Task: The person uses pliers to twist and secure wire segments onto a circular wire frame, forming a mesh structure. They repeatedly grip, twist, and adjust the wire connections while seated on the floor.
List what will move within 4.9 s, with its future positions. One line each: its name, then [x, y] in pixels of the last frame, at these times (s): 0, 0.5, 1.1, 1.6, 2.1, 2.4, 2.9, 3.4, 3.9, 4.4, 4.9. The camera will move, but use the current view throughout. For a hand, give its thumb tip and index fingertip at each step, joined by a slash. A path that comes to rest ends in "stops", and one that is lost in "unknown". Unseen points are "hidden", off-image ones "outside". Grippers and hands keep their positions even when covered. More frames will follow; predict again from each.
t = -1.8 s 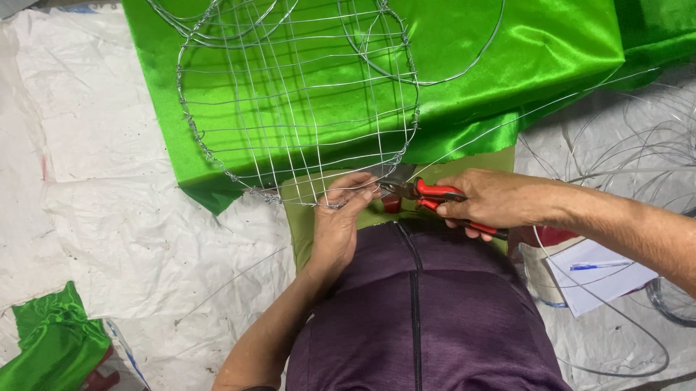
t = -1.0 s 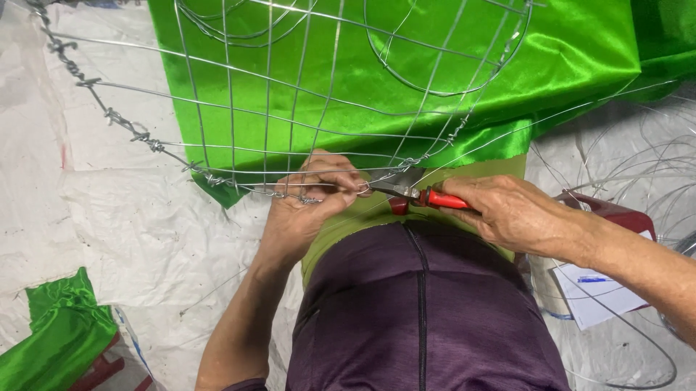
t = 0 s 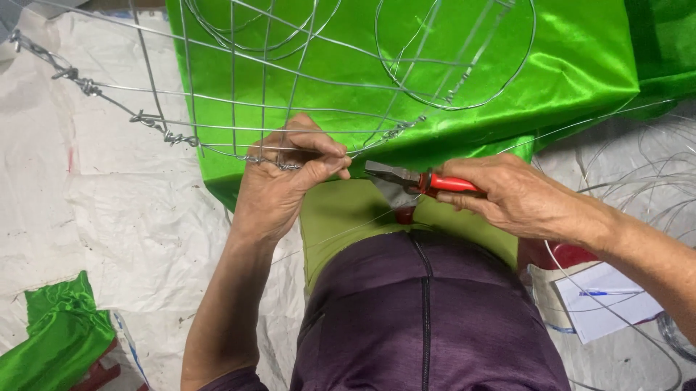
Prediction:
round wire mesh frame: [277, 43] [262, 33] outside [274, 9] [277, 18] [281, 20] [289, 7] outside outside outside outside
red and black pliers: [435, 182] [429, 148] [401, 98] [379, 108] [369, 100] [371, 96] [365, 108] [360, 98] [345, 91] [352, 103] [354, 109]
left hand: [345, 160]/[340, 154] [338, 126]/[328, 114] [306, 3]/outside [285, 25]/outside [295, 33]/[306, 13] [303, 40]/[314, 14] [326, 90]/[288, 30] [303, 36]/[287, 18] [297, 38]/[294, 55] [311, 49]/[309, 63] [311, 51]/[320, 68]
right hand: [442, 200]/[447, 198] [427, 168]/[415, 160] [400, 129]/[383, 95] [384, 137]/[366, 103] [371, 132]/[354, 91] [363, 123]/[353, 104] [364, 134]/[348, 115] [363, 128]/[343, 97] [346, 126]/[328, 88] [351, 131]/[330, 115] [351, 137]/[331, 114]

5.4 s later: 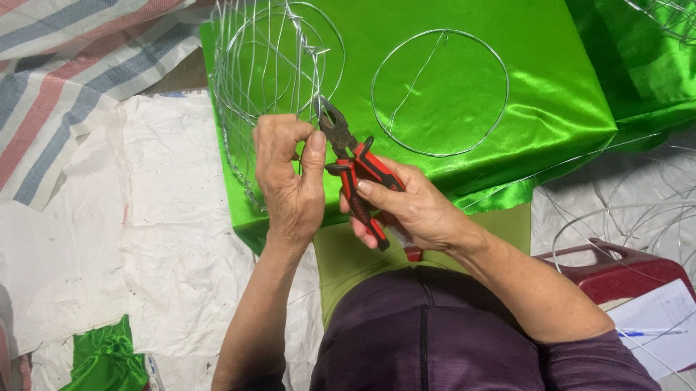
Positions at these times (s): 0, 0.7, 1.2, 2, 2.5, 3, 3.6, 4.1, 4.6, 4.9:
round wire mesh frame: [266, 76] [350, 84] [354, 79] [326, 65] [340, 62] [215, 79] [270, 74] [293, 59] [327, 60] [338, 49]
red and black pliers: [352, 165] [359, 213] [357, 203] [355, 200] [362, 195] [375, 194] [370, 215] [352, 209] [369, 163] [368, 156]
left hand: [314, 133]/[318, 143] [312, 188]/[316, 175] [312, 181]/[321, 169] [294, 171]/[302, 160] [304, 172]/[312, 164] [329, 166]/[332, 167] [323, 189]/[329, 188] [292, 159]/[305, 159] [275, 146]/[288, 149] [287, 147]/[297, 154]
right hand: [356, 183]/[341, 187] [371, 233]/[350, 240] [368, 228]/[342, 232] [368, 228]/[339, 223] [377, 221]/[352, 220] [379, 224]/[360, 216] [384, 242]/[360, 242] [362, 238]/[340, 236] [374, 192]/[359, 158] [375, 189]/[360, 163]

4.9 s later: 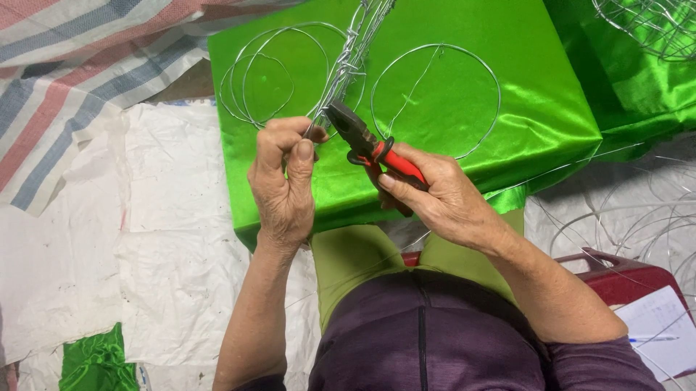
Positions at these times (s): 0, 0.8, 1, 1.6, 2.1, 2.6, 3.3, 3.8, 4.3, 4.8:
round wire mesh frame: [350, 54] [270, 69] [257, 71] [259, 72] [262, 69] [240, 69] [197, 92] [219, 92] [230, 70] [237, 42]
red and black pliers: [374, 155] [373, 177] [372, 181] [374, 199] [371, 198] [364, 194] [380, 182] [386, 178] [402, 181] [400, 152]
left hand: [300, 143]/[309, 151] [336, 146]/[319, 155] [336, 147]/[315, 159] [339, 165]/[316, 178] [338, 167]/[308, 189] [333, 157]/[307, 184] [303, 150]/[284, 161] [312, 162]/[298, 163] [329, 166]/[298, 178] [334, 169]/[299, 190]
right hand: [381, 186]/[367, 161] [380, 196]/[364, 211] [384, 200]/[360, 209] [388, 214]/[369, 223] [381, 217]/[360, 225] [363, 216]/[343, 211] [392, 206]/[380, 187] [398, 197]/[385, 178] [405, 193]/[394, 179] [413, 161]/[400, 139]

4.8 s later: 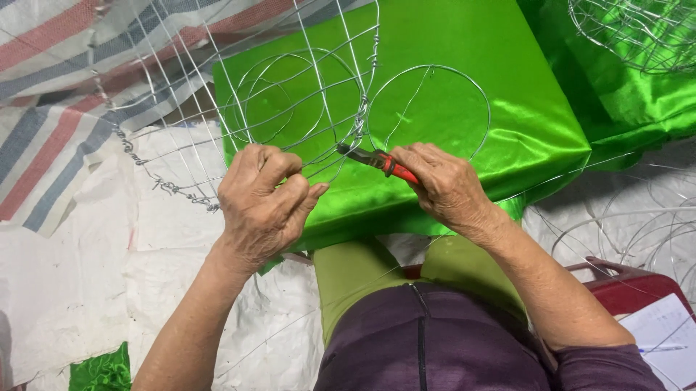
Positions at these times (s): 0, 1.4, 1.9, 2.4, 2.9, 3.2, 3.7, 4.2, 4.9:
round wire mesh frame: [234, 71] [319, 112] [334, 141] [340, 142] [340, 136] [330, 137] [294, 120] [294, 108] [333, 106]
red and black pliers: [389, 164] [437, 102] [428, 108] stops
left hand: [324, 181]/[293, 202] [355, 205]/[351, 204] [354, 219]/[350, 210] [345, 222]/[343, 218] [337, 202]/[330, 207] [339, 220]/[336, 220] [324, 190]/[324, 174] [330, 176]/[318, 152] [320, 182]/[324, 154]
right hand: [404, 172]/[390, 152] [430, 130]/[451, 101] [384, 181]/[378, 184] [366, 171]/[376, 172] [364, 166]/[372, 167] [340, 164]/[352, 165] [304, 175]/[316, 173] [317, 132]/[327, 140] [355, 175]/[373, 166]

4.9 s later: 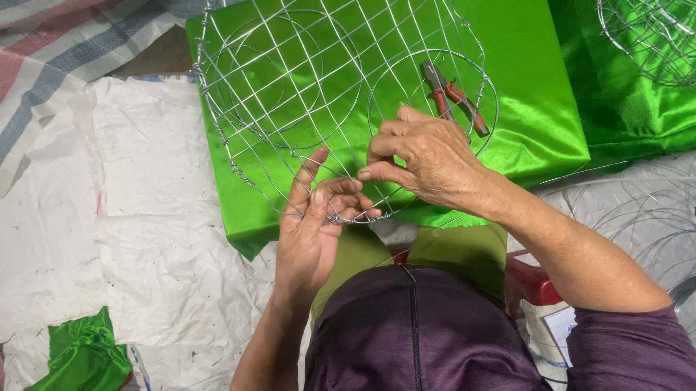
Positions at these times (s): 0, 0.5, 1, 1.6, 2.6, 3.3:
round wire mesh frame: [337, 92] [349, 91] [352, 87] [381, 80] [335, 60] [352, 73]
left hand: [321, 192]/[324, 151] [321, 197]/[318, 153] [327, 197]/[322, 155] [331, 169]/[340, 125] [315, 148]/[329, 138] [314, 144]/[325, 132]
right hand: [360, 178]/[381, 166] [363, 182]/[399, 176] [367, 173]/[402, 172] [371, 113]/[380, 98] [372, 85]/[376, 83] [368, 121]/[364, 101]

